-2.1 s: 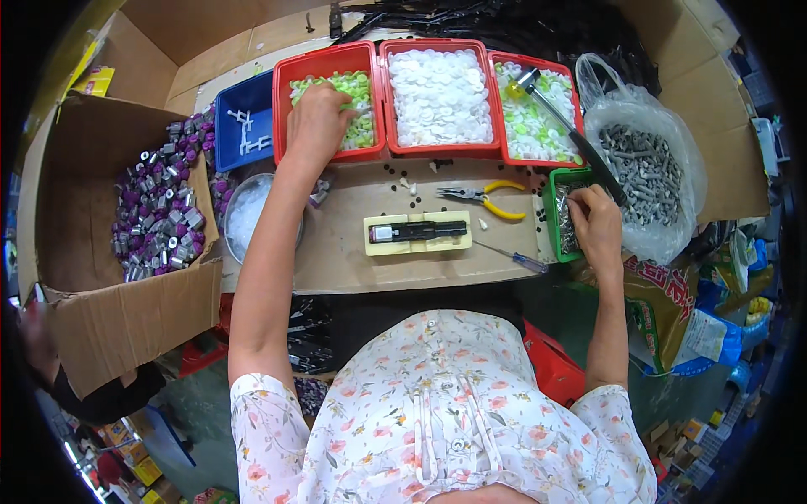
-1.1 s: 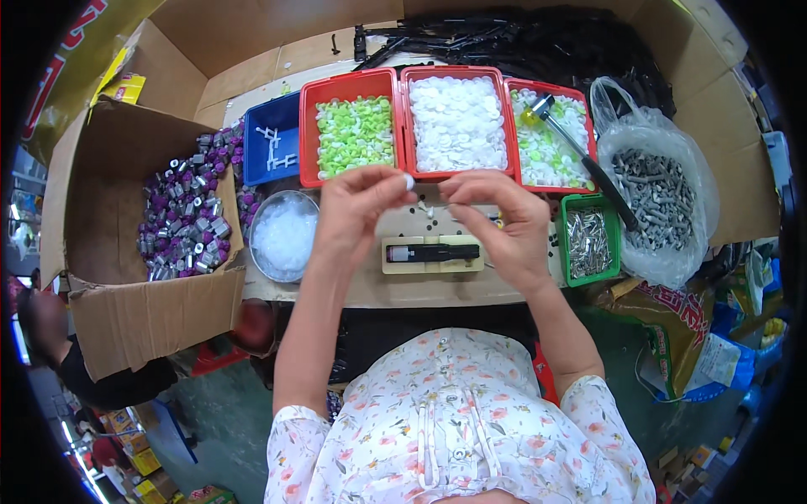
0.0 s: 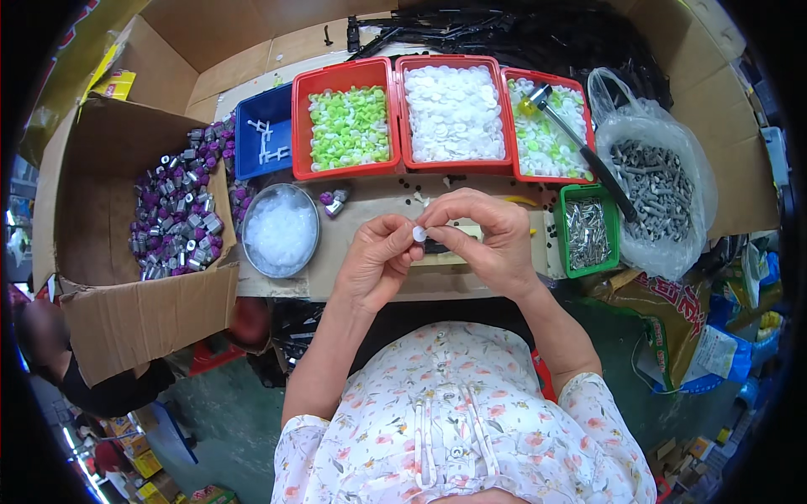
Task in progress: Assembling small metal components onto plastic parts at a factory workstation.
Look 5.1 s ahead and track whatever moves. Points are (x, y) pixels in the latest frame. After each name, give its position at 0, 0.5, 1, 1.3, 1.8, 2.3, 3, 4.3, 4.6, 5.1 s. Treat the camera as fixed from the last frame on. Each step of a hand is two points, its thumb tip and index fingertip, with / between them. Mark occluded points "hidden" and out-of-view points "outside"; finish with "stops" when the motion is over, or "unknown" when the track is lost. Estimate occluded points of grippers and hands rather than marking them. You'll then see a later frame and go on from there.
small white plastic gear: (419, 233) (413, 235) (416, 251) (413, 248) (411, 248) (411, 245) hidden hidden hidden hidden
small white plastic gear: hidden hidden hidden hidden hidden hidden hidden (473, 206) (471, 223) (468, 231)
small metal pin: (425, 231) (419, 237) (420, 250) (417, 249) hidden hidden hidden hidden hidden hidden
left hand: (401, 225)/(405, 224) (398, 237)/(403, 230) (412, 265)/(405, 240) (409, 269)/(406, 249) (418, 271)/(414, 253) (417, 270)/(414, 253) (433, 226)/(429, 213) (465, 204)/(466, 197) (463, 223)/(463, 215) (457, 239)/(457, 228)
right hand: (432, 235)/(429, 226) (425, 248)/(425, 235) (431, 252)/(430, 243) (429, 249)/(425, 238) (430, 248)/(426, 236) (430, 247)/(422, 237) (589, 231)/(592, 224) (563, 229)/(566, 224) (493, 242)/(498, 237) (484, 239)/(487, 232)

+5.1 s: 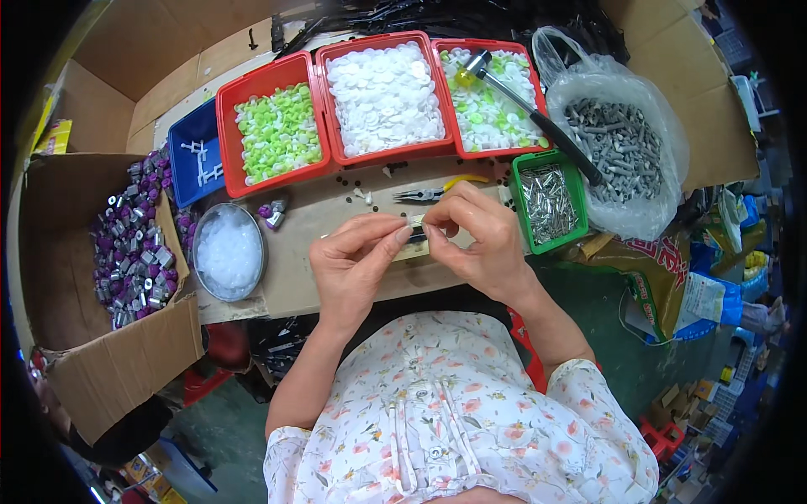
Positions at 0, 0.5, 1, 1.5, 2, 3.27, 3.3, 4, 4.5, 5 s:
small white plastic gear: (414, 223) (394, 230) (379, 246) (370, 249) (371, 246) hidden hidden hidden hidden hidden
small metal pin: (420, 224) (407, 226) (384, 247) hidden hidden hidden hidden hidden hidden hidden
left hand: (403, 233)/(401, 221) (386, 236)/(392, 229) (368, 256)/(366, 248) (367, 275)/(371, 257) (368, 275)/(372, 252) (359, 268)/(365, 251) (359, 270)/(364, 253) (435, 121)/(435, 116) (445, 107)/(441, 100) (452, 192)/(455, 195)
right hand: (433, 229)/(435, 221) (419, 238)/(421, 225) (397, 248)/(394, 238) (385, 248)/(381, 238) (384, 248)/(379, 238) (405, 248)/(397, 233) (435, 233)/(429, 218) (532, 200)/(535, 202) (534, 188)/(538, 198) (476, 211)/(480, 201)

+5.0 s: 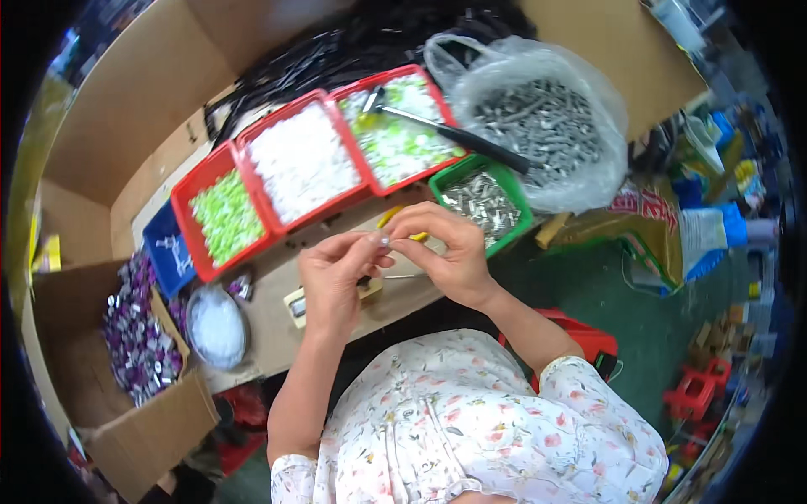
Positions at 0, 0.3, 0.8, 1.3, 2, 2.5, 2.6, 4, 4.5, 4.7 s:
small white plastic gear: (382, 241) (373, 254) (369, 254) (361, 274) (353, 283) (347, 285) (348, 287) (340, 291) stops
small metal pin: hidden (373, 255) (364, 263) (356, 270) (353, 288) (346, 290) (347, 291) (339, 292) hidden hidden
left hand: (373, 233)/(380, 233) (359, 251)/(367, 251) (360, 253)/(364, 251) (346, 269)/(354, 267) (356, 293)/(340, 268) (353, 297)/(335, 274) (356, 299)/(337, 276) (350, 312)/(341, 296) stops
right hand: (397, 244)/(397, 234) (380, 256)/(381, 248) (380, 258)/(378, 249) (371, 274)/(362, 262) (361, 281)/(357, 272) (359, 289)/(350, 277) (359, 291)/(351, 279) (347, 290)/(341, 284) stops

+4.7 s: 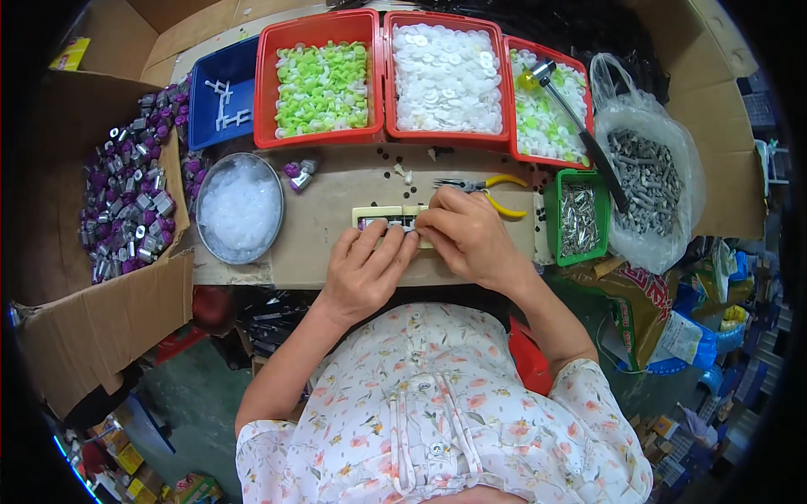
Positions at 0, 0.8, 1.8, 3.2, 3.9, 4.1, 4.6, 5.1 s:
white plastic lever: hidden hidden hidden hidden (344, 213) (352, 217) (374, 226) (395, 226)
gray plastic lever: hidden hidden hidden hidden (408, 225) (414, 228) (409, 232) (426, 231)
left hand: (403, 253)/(413, 237) (397, 251)/(402, 236) (255, 100)/(255, 88) (213, 201)/(206, 184) (327, 227)/(327, 197) (340, 231)/(342, 205) (367, 233)/(367, 222) (388, 237)/(388, 219)
right hand: (428, 234)/(424, 223) (419, 244)/(410, 223) (642, 159)/(645, 157) (589, 180)/(595, 165) (411, 238)/(415, 217) (416, 238)/(419, 220) (430, 244)/(426, 228) (439, 257)/(439, 223)

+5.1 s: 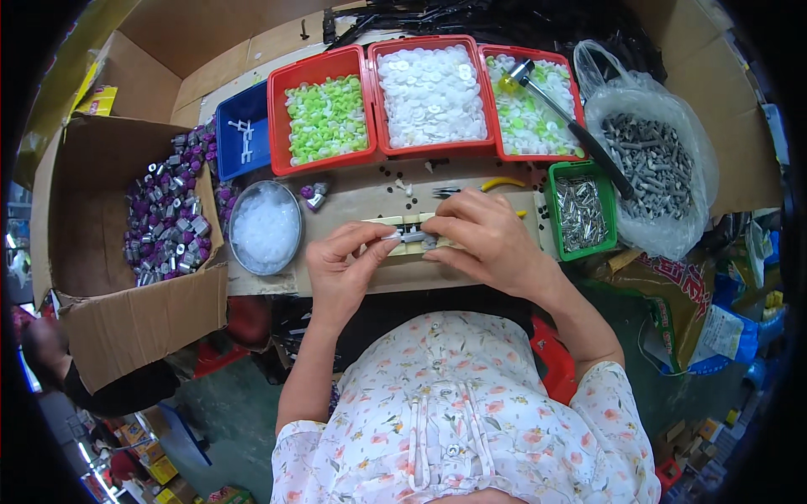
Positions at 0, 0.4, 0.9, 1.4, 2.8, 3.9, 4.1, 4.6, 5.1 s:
gray plastic lever: (417, 236) (468, 232) (438, 231) (443, 231) (422, 235) hidden hidden hidden hidden
black plastic housing cover: hidden hidden hidden hidden hidden (407, 234) (406, 233) (422, 230) (427, 231)
left hand: (391, 246)/(389, 230) (397, 243)/(394, 220) (415, 242)/(417, 226) (415, 239)/(420, 229) (371, 228)/(374, 205) (346, 222)/(337, 205) (347, 227)/(337, 210) (412, 249)/(413, 230) (406, 247)/(414, 231)
right hand: (436, 259)/(432, 228) (467, 245)/(465, 222) (450, 248)/(450, 222) (459, 246)/(456, 221) outside (436, 248)/(429, 222) (430, 247)/(425, 224) (428, 245)/(422, 222) (572, 128)/(578, 119)

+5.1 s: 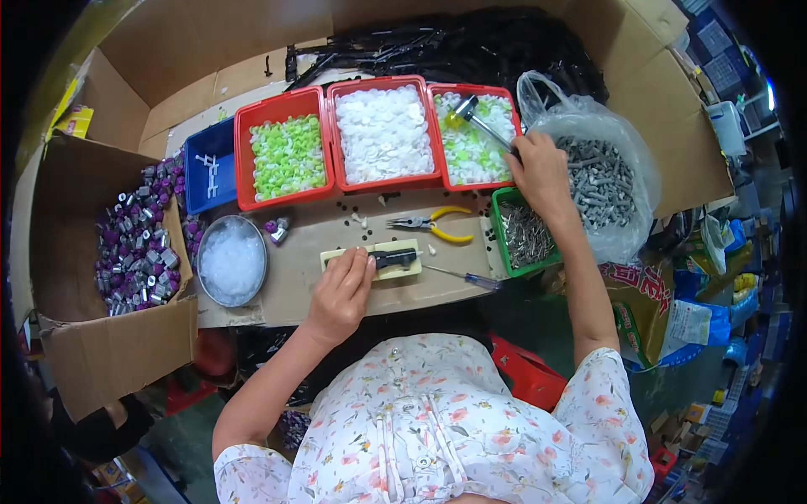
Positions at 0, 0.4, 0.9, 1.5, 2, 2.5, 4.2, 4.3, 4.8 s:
black plastic housing cover: (382, 260) (380, 258) (378, 256) (377, 257) (375, 258) (365, 259) (359, 237) (336, 243) (341, 262)
mallet with black handle: (512, 147) (504, 205) (460, 275) (475, 280) (459, 277) (426, 270) (516, 156) stops
left hand: (364, 276)/(370, 259) (362, 275)/(370, 258) (365, 273)/(373, 255) (366, 272)/(372, 257) (378, 279)/(379, 259) (390, 286)/(388, 266) (355, 252)/(356, 234) (334, 232)/(336, 213) (334, 228)/(346, 221)
right hand: (514, 155)/(519, 146) (501, 204)/(504, 184) (464, 285)/(451, 255) (477, 286)/(464, 254) (459, 282)/(447, 253) (434, 275)/(414, 246) (471, 200)/(472, 195) (449, 246)/(449, 239) (448, 237)/(444, 226)

